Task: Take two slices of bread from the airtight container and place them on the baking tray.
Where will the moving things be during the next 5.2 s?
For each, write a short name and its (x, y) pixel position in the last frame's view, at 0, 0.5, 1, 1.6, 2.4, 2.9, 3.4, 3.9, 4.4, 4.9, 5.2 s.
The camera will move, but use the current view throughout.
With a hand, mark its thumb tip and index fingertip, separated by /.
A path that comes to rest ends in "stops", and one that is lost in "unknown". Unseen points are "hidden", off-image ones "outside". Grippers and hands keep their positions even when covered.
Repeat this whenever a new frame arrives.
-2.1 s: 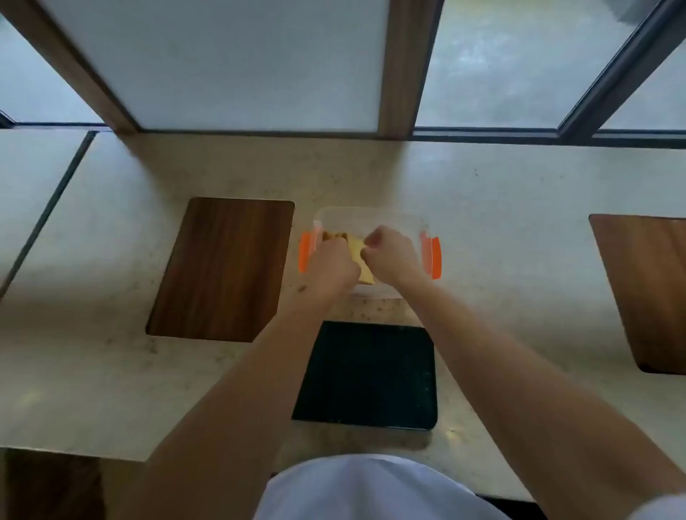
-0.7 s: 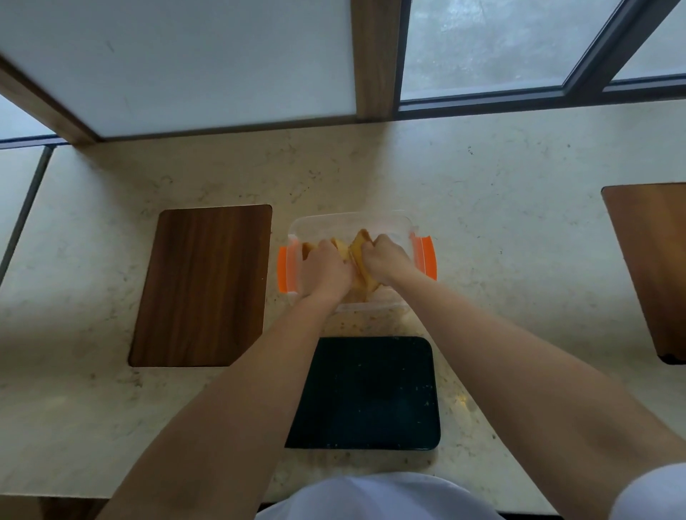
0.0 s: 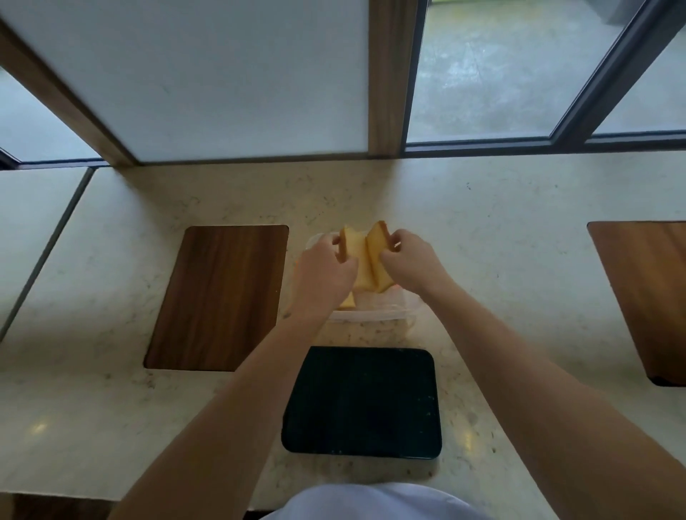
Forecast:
slice of bread: (379, 255) (388, 338) (344, 382) (318, 380) (313, 370) stops
slice of bread: (355, 258) (313, 362) (287, 420) (274, 410) (274, 410) (301, 399) (343, 399) (318, 410) (311, 426) (314, 422) (315, 421)
left hand: (353, 253)/(344, 235) (288, 367)/(292, 355) (268, 444)/(271, 422) (255, 426)/(252, 409) (256, 426)/(252, 410) (283, 419)/(279, 396) (323, 401)/(316, 384) (303, 415)/(298, 401) (295, 434)/(283, 425) (282, 422)/(280, 430) (283, 422)/(288, 413)
right hand: (384, 251)/(385, 245) (395, 329)/(387, 323) (348, 370)/(346, 355) (318, 393)/(327, 347) (326, 389)/(323, 347) (332, 417)/(337, 412) (362, 408)/(362, 402) (342, 418)/(352, 397) (329, 426)/(337, 409) stops

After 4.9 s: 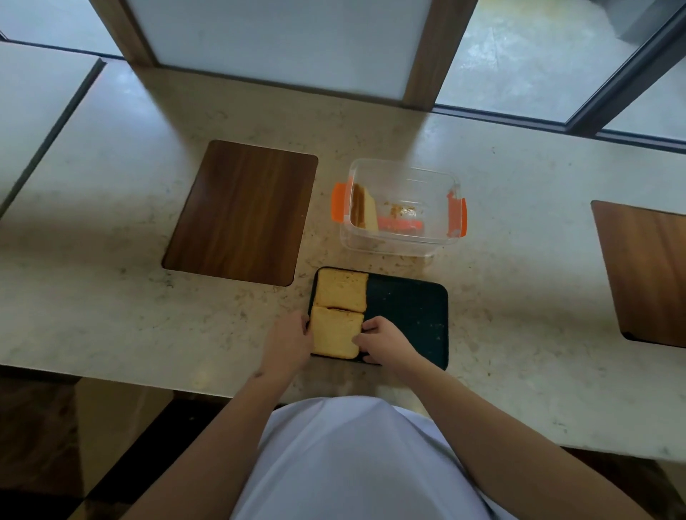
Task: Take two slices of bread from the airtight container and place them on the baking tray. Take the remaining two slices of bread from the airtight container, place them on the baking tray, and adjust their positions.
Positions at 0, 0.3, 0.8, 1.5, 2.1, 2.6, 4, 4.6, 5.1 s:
slice of bread: (368, 209) (368, 209) (368, 209) (368, 209) (368, 209) (370, 218) (390, 213) (446, 216) (426, 321)
slice of bread: (356, 206) (356, 206) (356, 206) (356, 206) (356, 206) hidden (374, 203) (399, 211) (353, 320)
left hand: (307, 328)/(307, 332) (309, 328)/(312, 321) (327, 334)/(333, 306) (340, 330)/(336, 297) (367, 222)/(372, 216) (367, 198)/(372, 199) (368, 207)/(369, 216) (400, 215)/(392, 217) (348, 318)/(339, 310)
right hand: (353, 338)/(361, 327) (352, 339)/(359, 327) (357, 334)/(356, 308) (356, 336)/(351, 301) (381, 218)/(376, 217) (375, 216)/(382, 221) (394, 217)/(392, 220) (459, 217)/(450, 219) (423, 324)/(429, 312)

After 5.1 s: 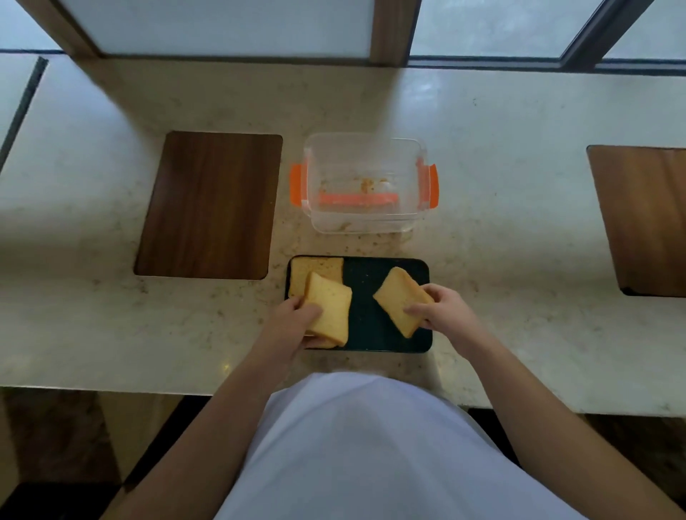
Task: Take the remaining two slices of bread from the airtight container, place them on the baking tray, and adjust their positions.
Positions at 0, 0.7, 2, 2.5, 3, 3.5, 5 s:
slice of bread: (403, 301) (396, 292) (399, 282) stops
slice of bread: (327, 309) (346, 305) (356, 306) (354, 308) (370, 309) (396, 312) (398, 326)
left hand: (319, 309)/(312, 300) (339, 304)/(331, 295) (351, 306)/(340, 293) (349, 306)/(341, 295) (362, 309)/(360, 299) (368, 311)/(360, 293) (343, 291)/(349, 281)
right hand: (400, 305)/(407, 292) (403, 285)/(409, 271) (409, 303)/(398, 267) (404, 303)/(397, 265) (397, 314)/(401, 299) (416, 314)/(412, 314) (422, 327)/(424, 315)

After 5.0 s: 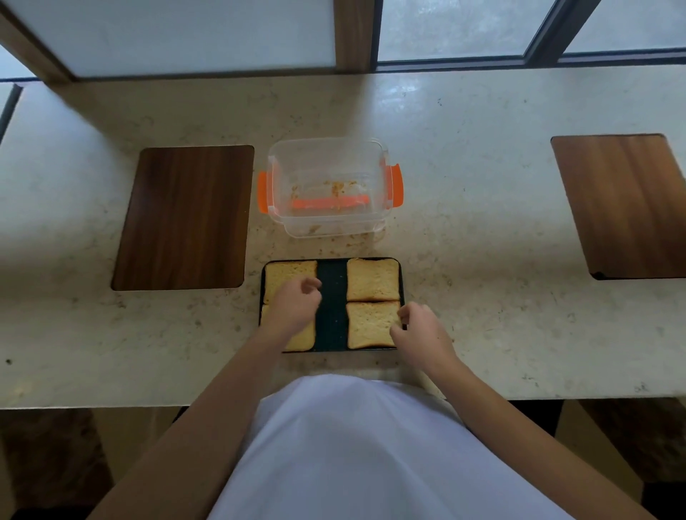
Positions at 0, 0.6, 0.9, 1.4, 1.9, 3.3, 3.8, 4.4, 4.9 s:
left hand: (315, 293)/(321, 283) (246, 306)/(253, 291) (256, 299)/(260, 284) (269, 293)/(273, 281) (259, 322)/(263, 309) (265, 313)/(276, 311) (345, 286)/(346, 278) (361, 284)/(350, 273) (352, 290)/(347, 283)
right hand: (396, 324)/(398, 312) (323, 309)/(330, 296) (312, 300)/(324, 287) (320, 300)/(332, 287) (318, 329)/(324, 325) (320, 323)/(322, 320) (382, 286)/(390, 275) (384, 286)/(395, 276) (387, 294)/(396, 283)

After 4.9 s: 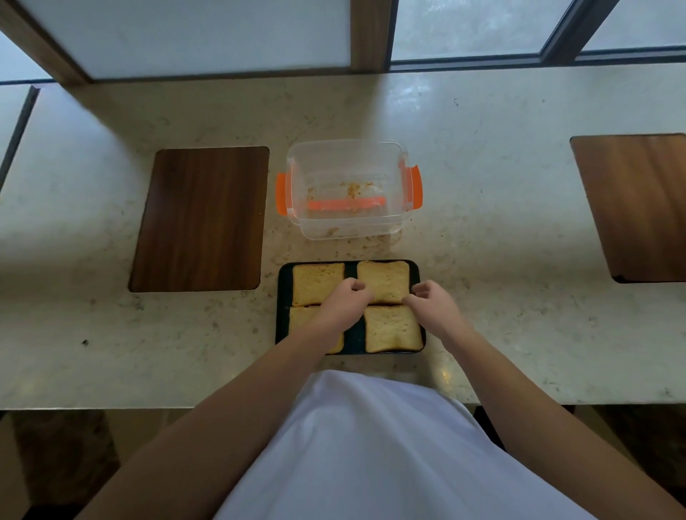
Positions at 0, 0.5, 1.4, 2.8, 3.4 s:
left hand: (371, 293)/(365, 285) (371, 319)/(379, 312) (302, 287)/(308, 282) (369, 290)/(364, 285) (379, 296)/(364, 287)
right hand: (406, 297)/(415, 286) (405, 316)/(415, 307) (343, 302)/(356, 288) (395, 299)/(407, 290) (396, 300)/(410, 287)

